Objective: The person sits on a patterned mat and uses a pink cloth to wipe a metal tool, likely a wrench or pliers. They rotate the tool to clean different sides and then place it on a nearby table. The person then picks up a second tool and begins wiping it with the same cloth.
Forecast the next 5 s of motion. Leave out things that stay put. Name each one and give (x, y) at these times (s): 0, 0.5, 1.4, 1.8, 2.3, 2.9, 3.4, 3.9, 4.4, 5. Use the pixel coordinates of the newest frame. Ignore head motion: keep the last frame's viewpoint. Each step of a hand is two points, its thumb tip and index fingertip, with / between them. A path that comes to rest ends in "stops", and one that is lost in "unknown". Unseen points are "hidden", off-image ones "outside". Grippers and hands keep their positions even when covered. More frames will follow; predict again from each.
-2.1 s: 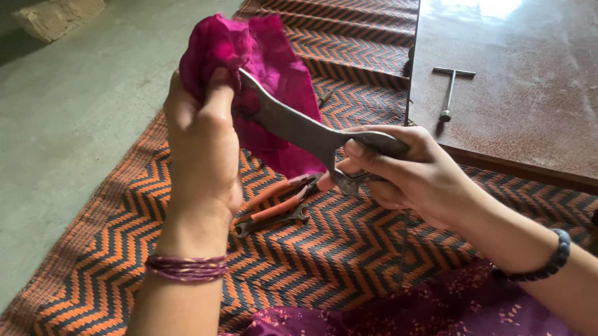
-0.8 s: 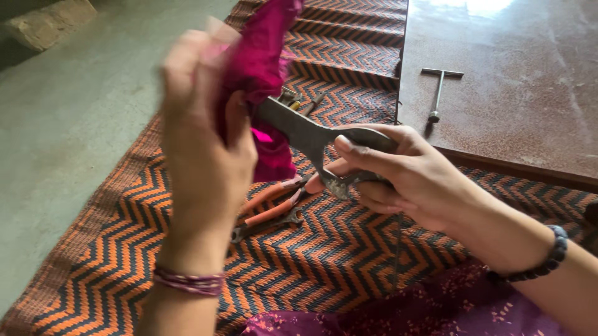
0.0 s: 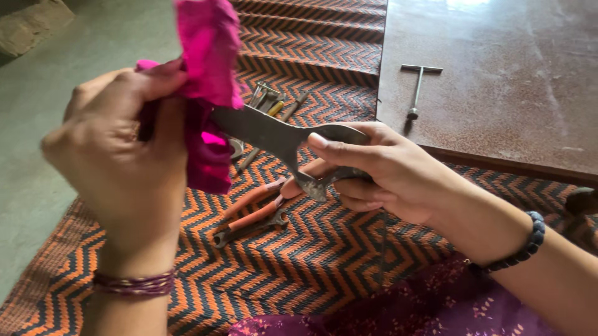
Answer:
pink cloth: (206, 89) (212, 82) (228, 103) (230, 113) (236, 96) (222, 118) (218, 100) (291, 114) (292, 110) (295, 118)
flat dark metal multi-wrench: (271, 133) (274, 159) (282, 144) (277, 143) (285, 133) (273, 143) (270, 151) (295, 143) (281, 127) (269, 127)
left hand: (161, 94)/(173, 78) (198, 106)/(196, 88) (231, 135)/(230, 109) (224, 117)/(240, 111) (230, 105)/(233, 91) (222, 124)/(230, 116) (217, 108)/(206, 101) (274, 131)/(269, 120) (304, 148)/(300, 135) (309, 144)/(304, 132)
right hand: (322, 141)/(319, 157) (310, 146)/(314, 172) (320, 149)/(316, 172) (313, 172)/(296, 151) (328, 152)/(318, 160) (312, 171)/(296, 143) (304, 162)/(288, 191) (312, 135)/(297, 162) (335, 101)/(299, 157) (343, 91)/(321, 157)

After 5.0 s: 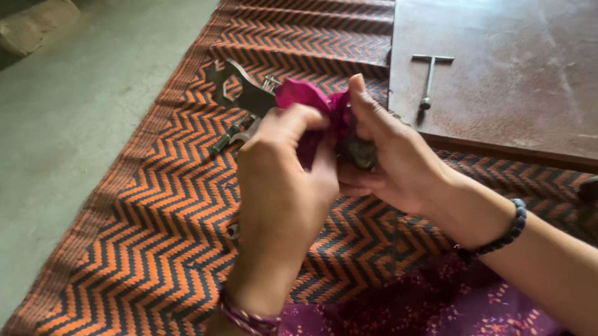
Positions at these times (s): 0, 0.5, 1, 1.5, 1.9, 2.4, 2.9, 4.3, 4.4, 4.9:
pink cloth: (316, 107) (313, 110) (330, 109) (320, 112) (332, 114) (329, 123) (320, 116) (291, 87) (296, 102) (307, 81)
flat dark metal multi-wrench: (290, 117) (293, 118) (293, 96) (296, 106) (302, 98) (294, 113) (286, 99) (302, 90) (301, 106) (303, 119)
left hand: (330, 133)/(325, 121) (305, 130)/(312, 119) (328, 125)/(333, 116) (327, 140)/(329, 120) (339, 126)/(343, 121) (339, 138)/(340, 131) (322, 121)/(333, 115) (265, 108)/(274, 68) (277, 110)/(288, 76) (291, 121)/(299, 101)
right hand: (363, 80)/(341, 146) (355, 88)/(359, 141) (366, 101)/(340, 161) (357, 101)/(331, 137) (368, 114)/(323, 116) (358, 114)/(315, 118) (357, 119)/(321, 100) (363, 112)/(325, 110) (357, 123)/(321, 105) (345, 135)/(319, 137)

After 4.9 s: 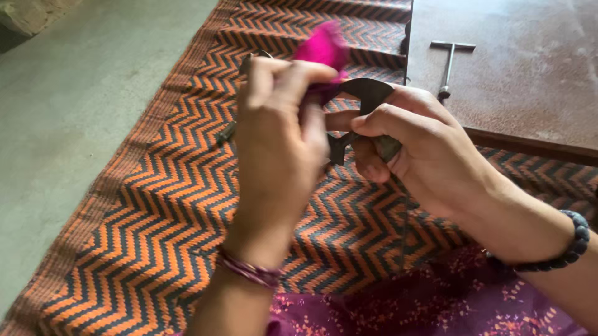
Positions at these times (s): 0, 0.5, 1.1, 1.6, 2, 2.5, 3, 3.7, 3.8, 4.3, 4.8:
pink cloth: (322, 61) (248, 54) (332, 63) (275, 44) (290, 44) (238, 62) (272, 54) (250, 56) (324, 45) (275, 42) (234, 46)
flat dark metal multi-wrench: (318, 101) (293, 100) (328, 95) (303, 92) (307, 94) (293, 95) (305, 94) (302, 94) (327, 93) (305, 88) (295, 92)
left hand: (304, 103)/(314, 82) (255, 89)/(269, 56) (313, 112)/(326, 81) (275, 88)/(287, 54) (280, 93)/(295, 56) (243, 83)/(255, 52) (274, 94)/(289, 62) (257, 94)/(269, 57) (301, 112)/(318, 74) (264, 87)/(278, 49) (244, 71)/(253, 37)
right hand: (362, 119)/(333, 121) (363, 126)/(341, 132) (372, 110)/(346, 119) (376, 117)/(343, 103) (384, 112)/(348, 116) (387, 109)/(350, 121) (385, 103)/(344, 118) (389, 90)/(342, 113) (386, 78)/(346, 110) (399, 57)/(343, 84) (398, 59)/(352, 115)

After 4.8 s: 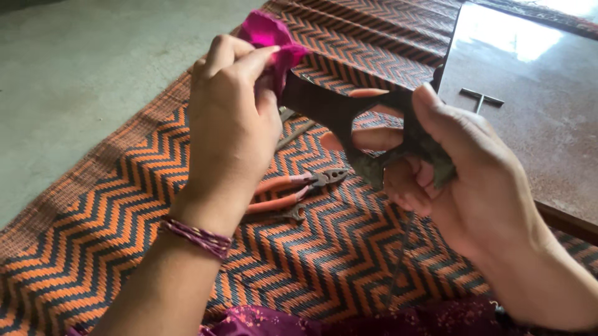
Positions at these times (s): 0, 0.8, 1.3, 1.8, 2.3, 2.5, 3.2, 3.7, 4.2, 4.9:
pink cloth: (273, 47) (260, 46) (326, 89) (323, 81) (266, 59) (229, 66) (187, 35) (350, 67) (313, 94) (327, 117)
flat dark metal multi-wrench: (322, 105) (306, 106) (330, 156) (351, 143) (331, 105) (300, 102) (326, 100) (343, 121) (328, 128) (326, 135)
left hand: (276, 74)/(294, 43) (267, 24)/(274, 10) (362, 108)/(313, 109) (350, 107)/(341, 88) (297, 43)/(288, 57) (243, 34)/(241, 52) outside (348, 84)/(337, 33) (321, 119)/(285, 90) (305, 156)/(316, 118)
right hand: (434, 96)/(374, 141) (350, 165)/(347, 149) (345, 175)/(338, 152) (361, 148)/(354, 136) (366, 160)/(368, 157) (373, 151)/(351, 142) (416, 129)/(362, 134) (429, 128)/(376, 120) (352, 160)/(344, 143) (335, 146)/(327, 131)

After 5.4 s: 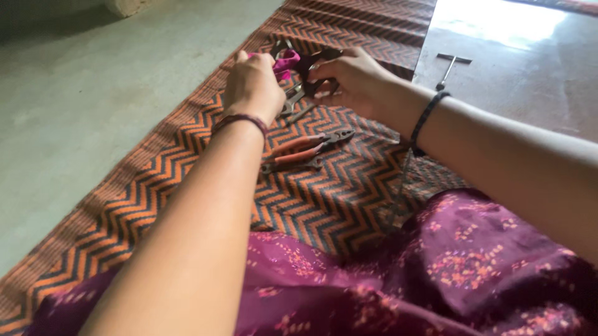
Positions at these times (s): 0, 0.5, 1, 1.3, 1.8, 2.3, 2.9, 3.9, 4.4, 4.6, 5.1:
pink cloth: (283, 63) (281, 65) (321, 60) (311, 61) (327, 86) (320, 82) (306, 62) (318, 66) (304, 58) (311, 72) (322, 62)
flat dark metal multi-wrench: (304, 67) (301, 73) (307, 72) (305, 71) (310, 91) (313, 86) (311, 73) (317, 69) (316, 71) (311, 73) (311, 73)
left hand: (267, 83)/(272, 69) (279, 101)/(274, 64) (300, 92)/(313, 67) (293, 89)/(303, 65) (322, 127)/(327, 92) (310, 119)/(325, 70) (317, 106)/(299, 48) (340, 87)/(339, 57) (313, 82)/(309, 77) (342, 96)/(340, 67) (327, 86)/(327, 82)
right hand: (312, 72)/(312, 72) (316, 78)/(319, 78) (325, 77)/(314, 79) (328, 83)/(318, 80) (338, 90)/(326, 95) (340, 80)/(328, 86) (342, 78)/(330, 82) (349, 63)/(331, 71) stops

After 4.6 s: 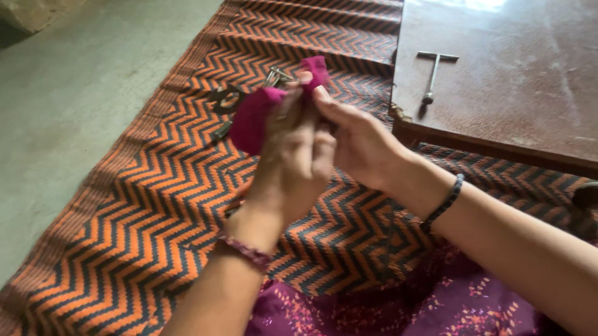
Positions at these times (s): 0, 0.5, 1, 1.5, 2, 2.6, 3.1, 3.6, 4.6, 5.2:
pink cloth: (271, 107) (284, 92) (242, 97) (280, 96) (264, 112) (245, 91) (242, 88) (248, 98) (206, 104) (219, 107)
flat dark metal multi-wrench: (271, 110) (271, 110) (266, 113) (268, 112) (263, 121) (270, 109) (270, 105) (269, 112) (274, 100) (279, 101)
left hand: (317, 135)/(309, 97) (295, 125)/(295, 115) (260, 107)/(248, 72) (290, 123)/(293, 111) (308, 113)/(308, 83) (266, 99)/(252, 74) (259, 98)/(244, 73) (258, 106)/(246, 85) (220, 91)/(220, 84) (220, 91)/(218, 93)
right hand: (321, 95)/(297, 102) (319, 95)/(295, 107) (317, 101)/(290, 116) (318, 95)/(294, 108) (321, 93)/(297, 98) (326, 87)/(297, 102) (327, 84)/(297, 101) (322, 92)/(297, 108) (331, 97)/(323, 93) (328, 91)/(327, 99)

